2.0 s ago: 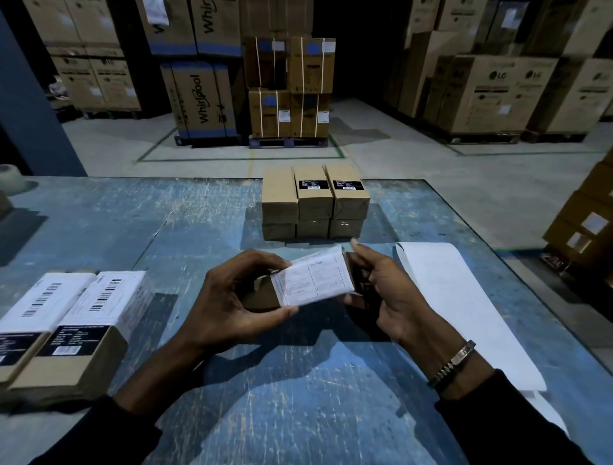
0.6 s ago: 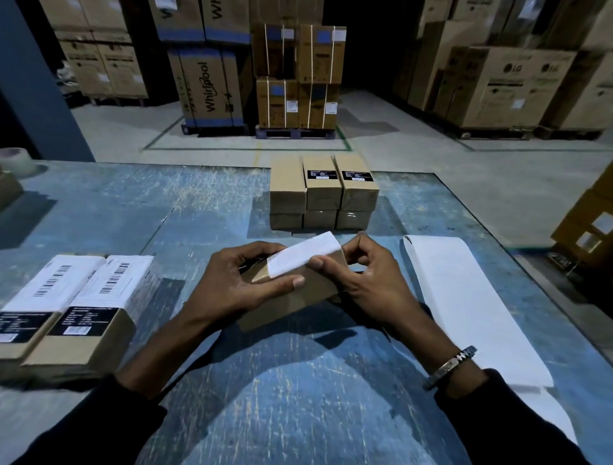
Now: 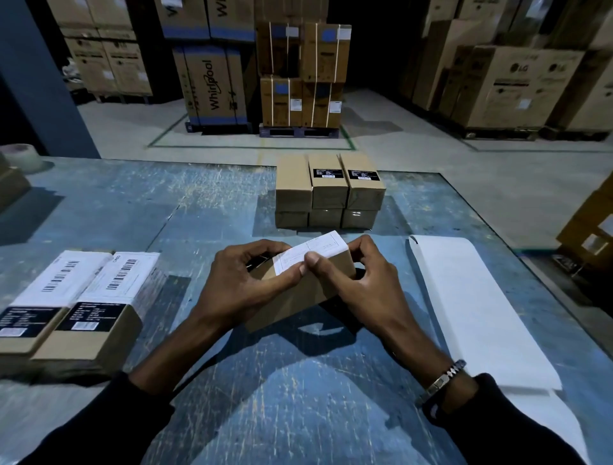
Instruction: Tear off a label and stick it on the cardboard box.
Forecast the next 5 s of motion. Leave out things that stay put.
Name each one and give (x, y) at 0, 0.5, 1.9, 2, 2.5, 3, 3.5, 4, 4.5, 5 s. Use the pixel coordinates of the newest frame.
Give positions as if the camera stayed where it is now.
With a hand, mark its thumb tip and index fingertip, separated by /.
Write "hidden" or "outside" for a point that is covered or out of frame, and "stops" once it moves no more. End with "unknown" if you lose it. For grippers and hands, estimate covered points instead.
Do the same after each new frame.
small cardboard box with wrapped white label: (297, 284) (295, 284) (309, 281) (309, 284) (311, 284) (310, 286) (309, 287) (309, 287) (309, 288) (291, 289)
left hand: (301, 265)/(297, 251) (296, 260)/(293, 254) (311, 283)/(302, 256) (309, 279)/(303, 256) (308, 270)/(306, 243) (301, 261)/(305, 255) (303, 262)/(306, 255) (305, 262)/(305, 255) (308, 270)/(307, 253) (301, 288)/(283, 254)
right hand: (315, 254)/(338, 256) (319, 252)/(334, 258) (318, 266)/(330, 232) (318, 264)/(329, 242) (357, 253)/(333, 243) (326, 254)/(328, 237) (339, 255)/(325, 242) (323, 263)/(326, 237) (355, 241)/(336, 235) (330, 250)/(321, 254)

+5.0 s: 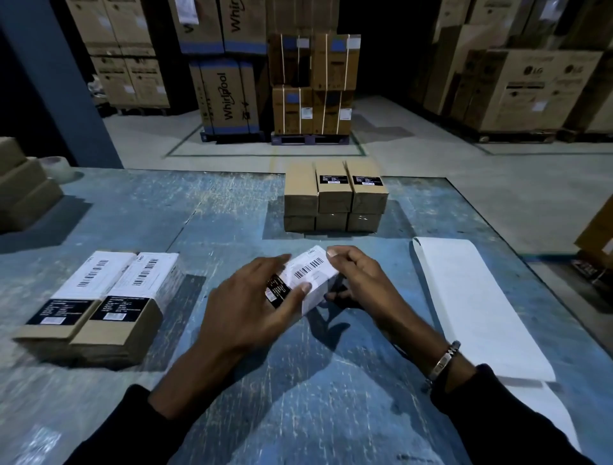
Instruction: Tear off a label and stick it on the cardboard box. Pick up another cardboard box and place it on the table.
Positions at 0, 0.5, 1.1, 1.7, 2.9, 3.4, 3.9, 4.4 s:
small cardboard box with wrapped white label: (296, 285) (257, 300) (186, 297) (180, 302) stops
small cardboard box with black sticker: (301, 188) (301, 188) (301, 188) (301, 188) (309, 225) (325, 277) (320, 285) (330, 327)
left hand: (305, 284)/(289, 254) (267, 323)/(246, 298) (197, 315)/(175, 294) (241, 280)/(216, 257) (270, 184)/(268, 197) (308, 254)/(278, 238) (353, 325)/(315, 255) (303, 353)/(324, 301)
right hand: (333, 250)/(325, 254) (318, 270)/(319, 261) (309, 284)/(312, 272) (327, 267)/(330, 255) (345, 261)/(363, 206) (347, 267)/(349, 244) (349, 253)/(344, 238) (356, 289)/(373, 303)

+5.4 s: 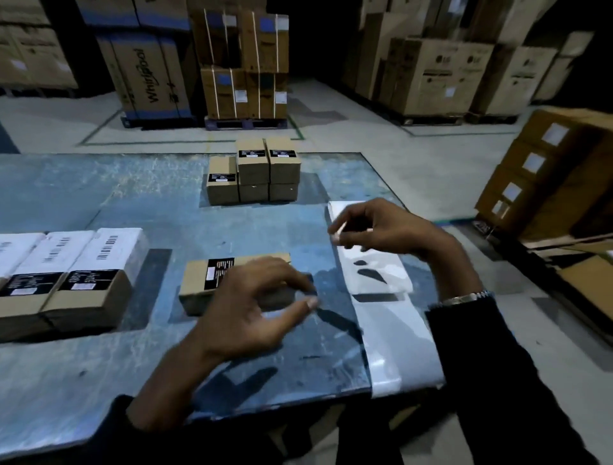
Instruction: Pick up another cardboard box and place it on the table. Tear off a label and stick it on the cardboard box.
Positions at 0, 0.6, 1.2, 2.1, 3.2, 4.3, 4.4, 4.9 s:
folded strip of white labels: (377, 278) (387, 280) (368, 215) (358, 218) (371, 250) stops
white barcode shipping label: hidden hidden (369, 306) (369, 306) (369, 306) (381, 329) stops
left hand: (315, 294)/(311, 288) (375, 328)/(368, 298) (375, 268)/(365, 241) (380, 280)/(365, 265) (372, 411)/(369, 408) (385, 398)/(395, 395) (385, 402)/(392, 397) (398, 400)/(396, 385)
right hand: (334, 239)/(334, 234) (397, 287)/(386, 261) (379, 112)/(372, 125) (356, 219)/(349, 201) (398, 376)/(384, 358) (403, 371)/(407, 378) (415, 356)/(416, 360) (412, 356)/(415, 366)

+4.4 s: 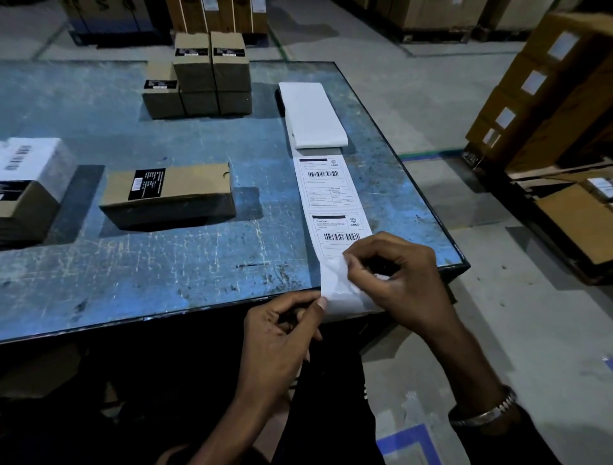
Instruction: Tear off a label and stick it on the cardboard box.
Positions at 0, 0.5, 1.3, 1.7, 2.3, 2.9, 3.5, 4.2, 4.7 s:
white barcode shipping label: (344, 249) (343, 254) (351, 249) (356, 226) (365, 226) (397, 208) (404, 158) (238, 186) (244, 177)
left hand: (317, 303)/(323, 298) (326, 299)/(326, 286) (333, 274)/(328, 273) (342, 261)/(329, 268) (341, 249)/(310, 157) (343, 251)/(323, 176) (327, 195)/(324, 182) (152, 135)/(155, 145) (148, 117)/(164, 137)
right hand: (350, 261)/(349, 264) (348, 261)/(349, 270) (387, 223)/(384, 227) (392, 194)/(392, 203) (408, 189)/(407, 199) (456, 181)/(447, 186) (460, 109)/(451, 118) (179, 202)/(187, 157) (224, 194)/(231, 216)

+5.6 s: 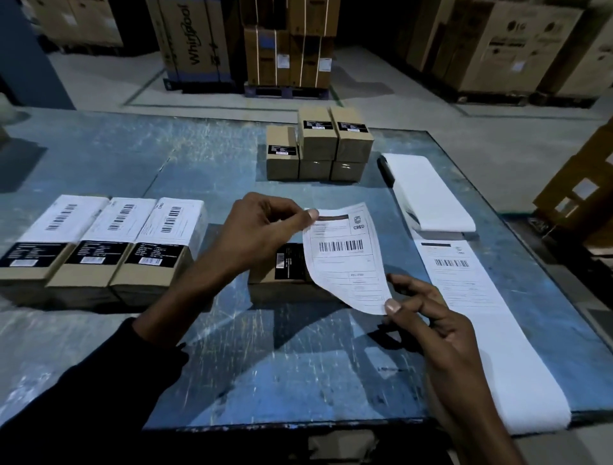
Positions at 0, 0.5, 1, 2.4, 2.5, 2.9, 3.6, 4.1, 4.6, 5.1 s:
white barcode shipping label: (346, 258) (344, 263) (343, 267) (341, 270) (341, 270) (341, 271) (342, 271) (344, 262) (332, 270) (340, 265)
left hand: (310, 212)/(311, 224) (309, 223)/(310, 233) (310, 228)/(310, 238) (310, 231)/(310, 242) (311, 231)/(310, 242) (310, 232)/(311, 242) (310, 234)/(310, 242) (306, 221)/(305, 242) (298, 218)/(300, 241) (292, 216)/(291, 243)
right hand: (393, 309)/(387, 328) (383, 311)/(383, 330) (378, 315)/(380, 333) (377, 315)/(380, 337) (378, 315)/(380, 337) (376, 316)/(377, 335) (396, 317)/(390, 331) (284, 271)/(288, 238) (333, 282)/(355, 238) (269, 279)/(290, 235)

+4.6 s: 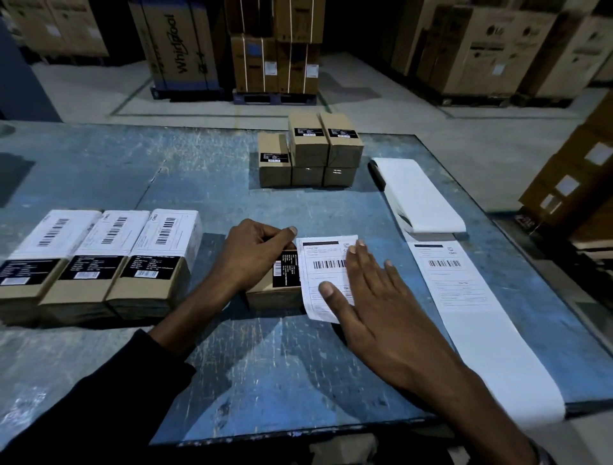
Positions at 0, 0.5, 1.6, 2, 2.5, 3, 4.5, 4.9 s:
small cardboard box with black sticker: (300, 278) (300, 278) (300, 278) (300, 278) (300, 278) (301, 277) (321, 203) (303, 158)
white barcode shipping label: (329, 276) (336, 271) (332, 278) (334, 278) (330, 277) (333, 272) (351, 217) (330, 183)
left hand: (293, 225)/(296, 248) (286, 224)/(287, 250) (283, 230)/(290, 254) (283, 230)/(288, 253) (285, 228)/(286, 232) (289, 291)/(300, 263) (292, 228)/(289, 169) (295, 181)/(241, 120)
right hand: (330, 288)/(350, 243) (267, 288)/(286, 243) (331, 274)/(361, 237) (283, 307)/(306, 248) (330, 273)/(357, 230) (306, 294)/(318, 248) (344, 168)/(341, 178) (331, 157)/(336, 147)

